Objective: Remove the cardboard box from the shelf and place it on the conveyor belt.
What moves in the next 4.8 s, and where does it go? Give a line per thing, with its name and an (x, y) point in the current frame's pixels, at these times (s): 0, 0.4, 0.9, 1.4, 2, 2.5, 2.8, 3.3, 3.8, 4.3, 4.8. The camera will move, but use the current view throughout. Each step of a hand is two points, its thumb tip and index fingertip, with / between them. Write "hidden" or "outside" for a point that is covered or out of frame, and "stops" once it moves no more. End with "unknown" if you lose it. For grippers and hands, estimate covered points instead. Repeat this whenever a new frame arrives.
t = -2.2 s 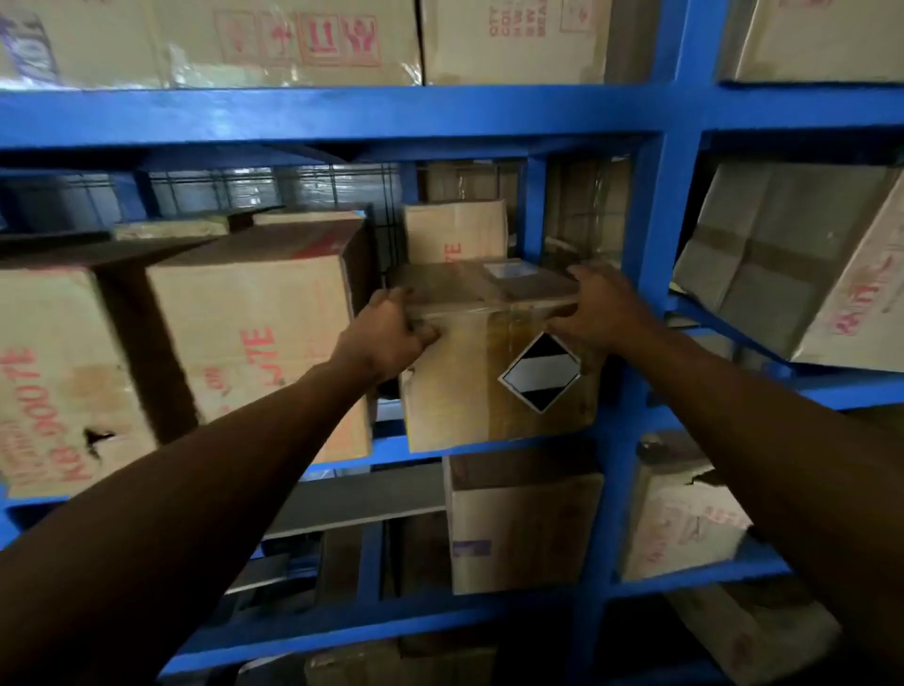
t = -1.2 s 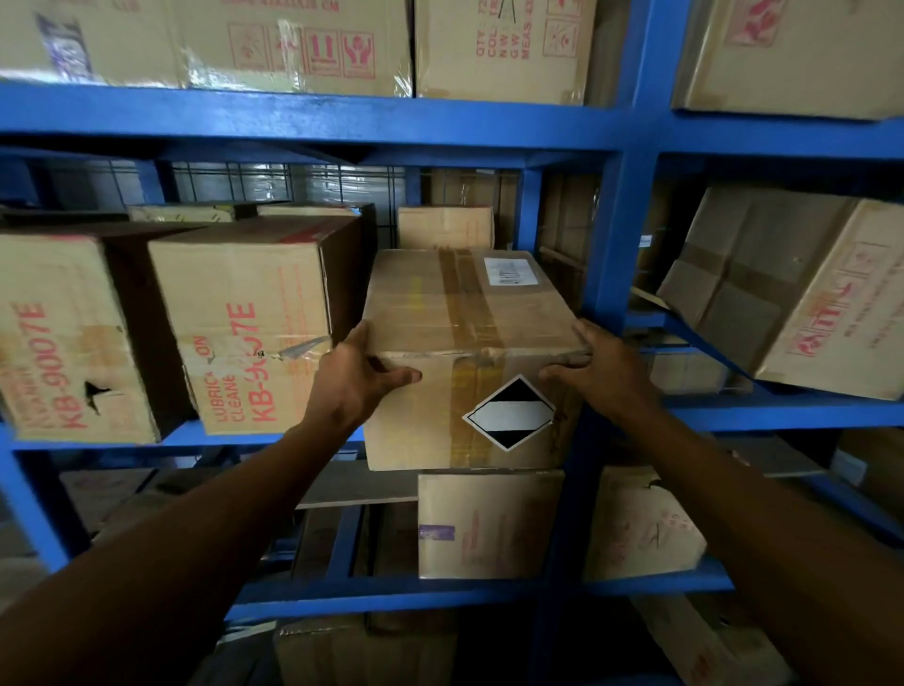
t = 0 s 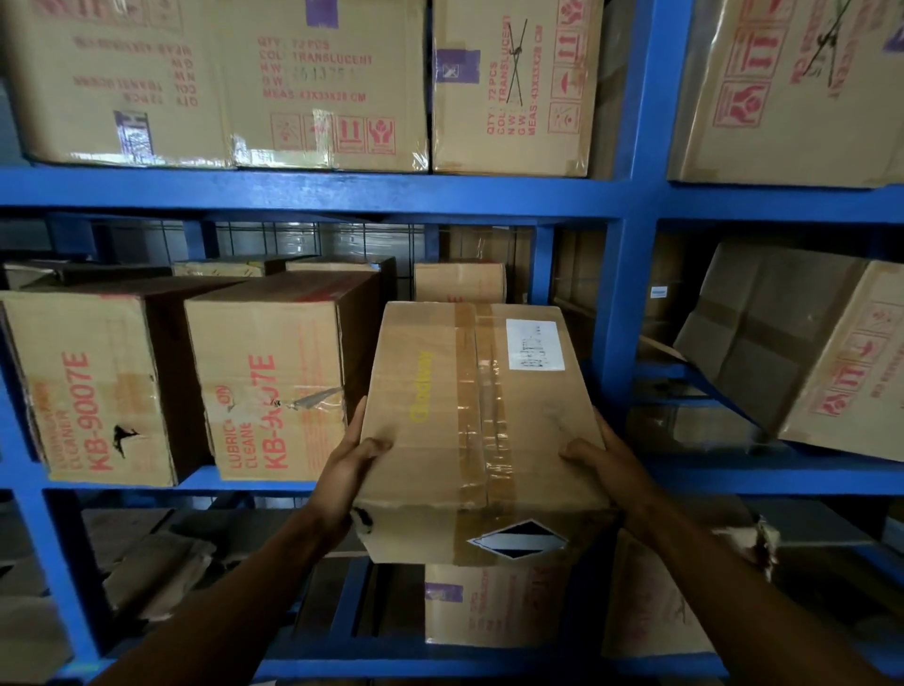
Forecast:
taped cardboard box with diamond hazard label: (480, 431) (478, 507) outside outside outside hidden hidden hidden hidden hidden hidden
left hand: (393, 443)/(376, 395) (368, 527)/(363, 454) outside/(210, 659) outside unknown
right hand: (562, 447)/(568, 406) (578, 524)/(585, 472) outside/(636, 616) outside outside outside unknown

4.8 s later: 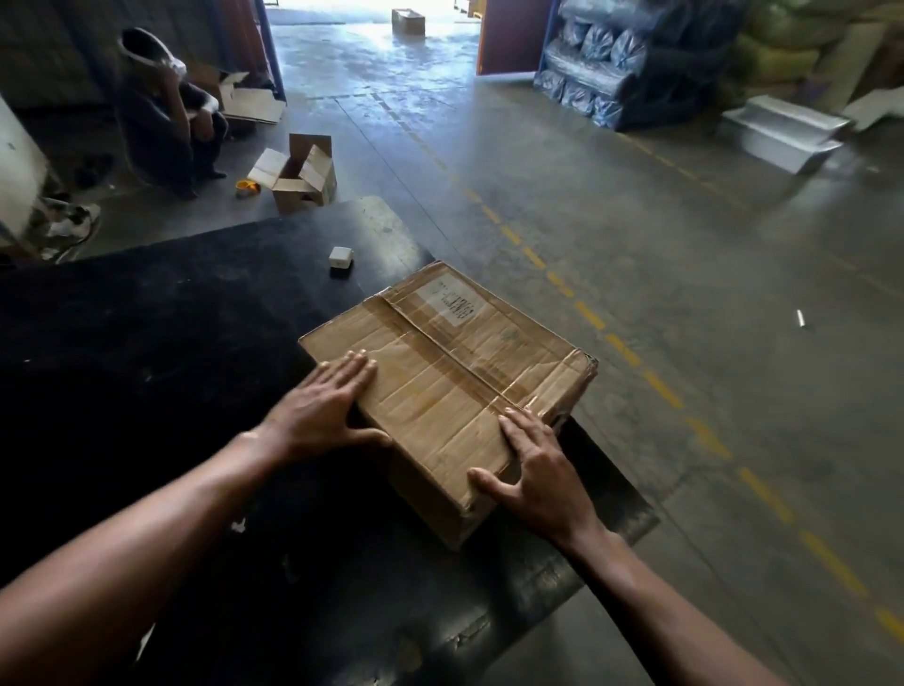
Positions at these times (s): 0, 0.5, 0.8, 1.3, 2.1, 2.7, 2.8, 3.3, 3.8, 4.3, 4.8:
taped cardboard box with diamond hazard label: (449, 389) (434, 401) (447, 398) (442, 415) (433, 399) (413, 393) (414, 389) (443, 417) (494, 464) (508, 462) (488, 436)
left hand: (391, 437)/(371, 353) (376, 450)/(355, 396) (360, 433)/(337, 362) (349, 515)/(356, 443) (360, 453)/(360, 380) (348, 456)/(329, 393) (353, 465)/(328, 394) (418, 512)/(340, 458) (476, 564)/(381, 522) (495, 535)/(407, 485) (728, 436)/(689, 382)
right hand: (469, 470)/(503, 408) (491, 505)/(510, 421) (497, 492)/(523, 420) (483, 484)/(506, 403) (433, 520)/(460, 422) (462, 481)/(494, 401) (468, 482)/(502, 398) (525, 474)/(541, 384) (566, 499)/(573, 406) (592, 484)/(586, 405) (825, 477)/(851, 445)

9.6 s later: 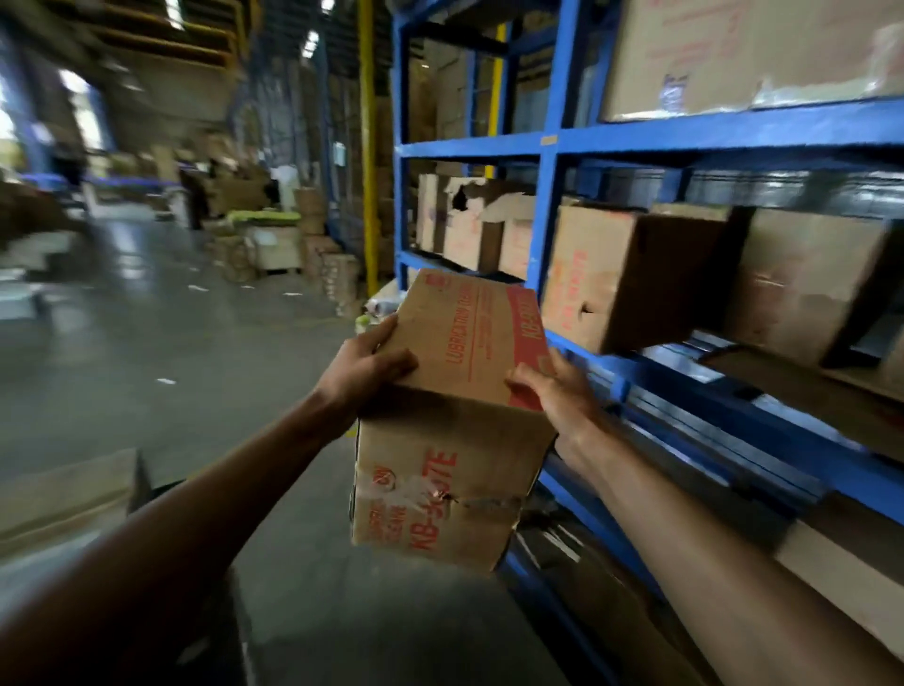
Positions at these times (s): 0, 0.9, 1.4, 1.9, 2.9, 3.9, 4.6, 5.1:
KB-9007E cardboard box with loose tape: (455, 417) (262, 338) (272, 330) (199, 350) (89, 401) (132, 370) (119, 402) (103, 416)
left hand: (418, 360)/(412, 313) (211, 322)/(181, 298) (236, 314)/(172, 305) (153, 331)/(53, 330) (22, 363)/outside (121, 393)/(46, 384) (101, 425)/outside (147, 456)/(26, 450)
right hand: (506, 370)/(512, 352) (287, 303)/(280, 285) (285, 296)/(268, 277) (215, 304)/(185, 280) (94, 330)/(74, 323) (176, 336)/(135, 291) (172, 368)/(140, 329) (153, 398)/(111, 367)

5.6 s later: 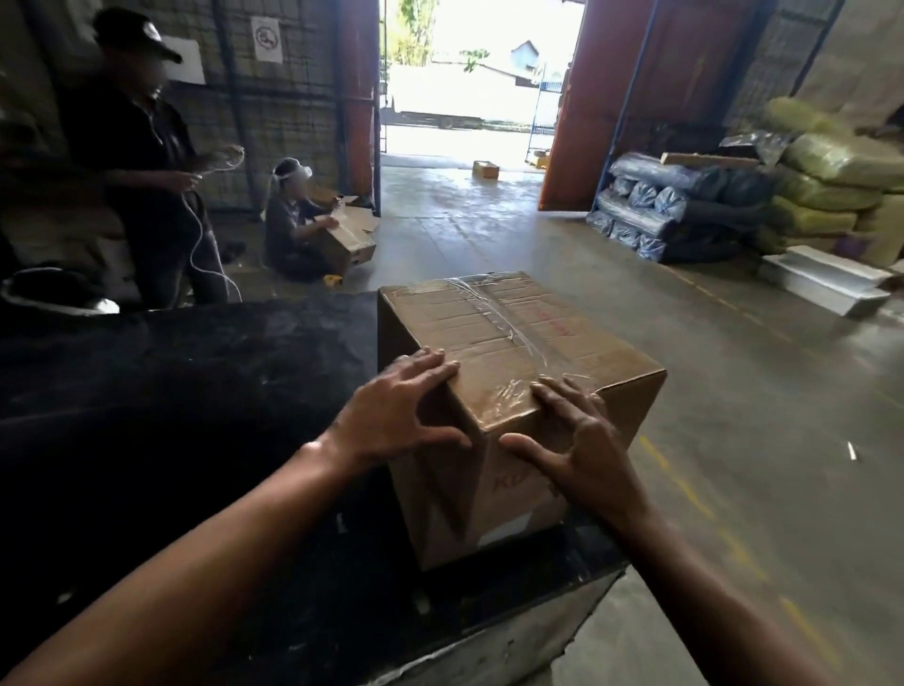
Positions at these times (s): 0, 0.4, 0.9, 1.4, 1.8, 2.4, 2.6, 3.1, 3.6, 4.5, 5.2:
KB-9007E cardboard box with loose tape: (508, 396) (456, 343) (414, 324) (415, 323) (400, 328) (401, 322) (407, 323) (401, 317) (530, 324) (666, 366) (708, 349)
left hand: (467, 437)/(456, 358) (433, 361)/(446, 311) (395, 316)/(396, 291) (378, 353)/(394, 302) (371, 373)/(395, 328) (421, 354)/(435, 320) (397, 336)/(414, 297) (378, 317)/(384, 293) (442, 339)/(420, 301) (485, 377)/(431, 343) (615, 317)/(593, 289)
right hand: (507, 437)/(533, 384) (479, 421)/(529, 367) (497, 417)/(563, 373) (522, 412)/(568, 367) (513, 400)/(549, 358) (453, 421)/(500, 360) (448, 418)/(503, 362) (504, 398)/(557, 350) (569, 385)/(598, 323) (595, 391)/(602, 321) (654, 382)/(658, 342)

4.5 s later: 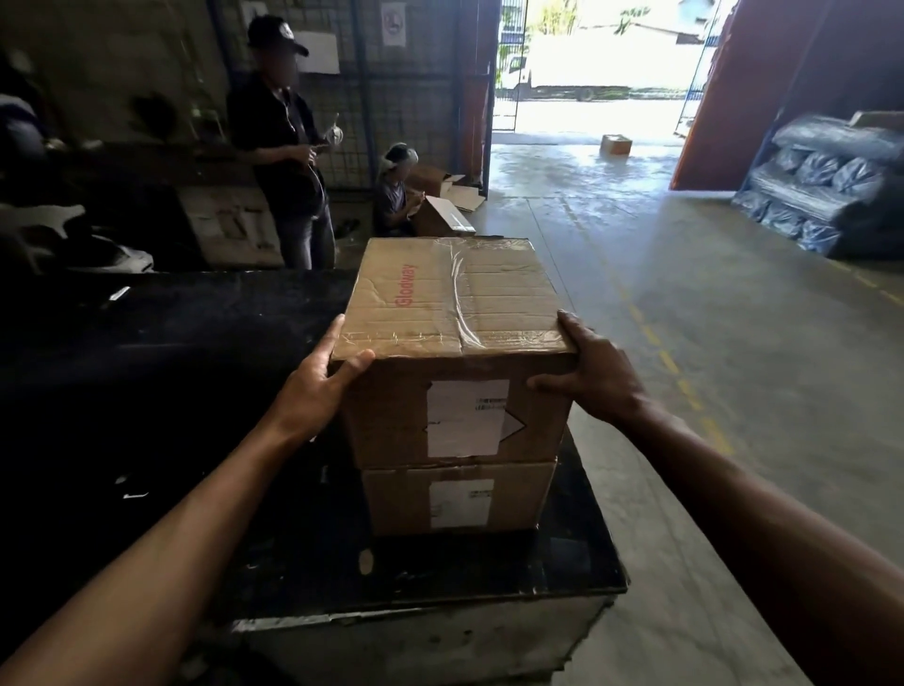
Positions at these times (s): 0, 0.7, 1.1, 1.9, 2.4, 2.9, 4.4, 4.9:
KB-9007E cardboard box with loose tape: (455, 351) (467, 332) stops
left hand: (373, 349)/(344, 311) (540, 301)/(532, 267) (767, 453)/(771, 414) unknown
right hand: (528, 385)/(563, 308) (589, 384)/(625, 340) (816, 543)/outside unknown

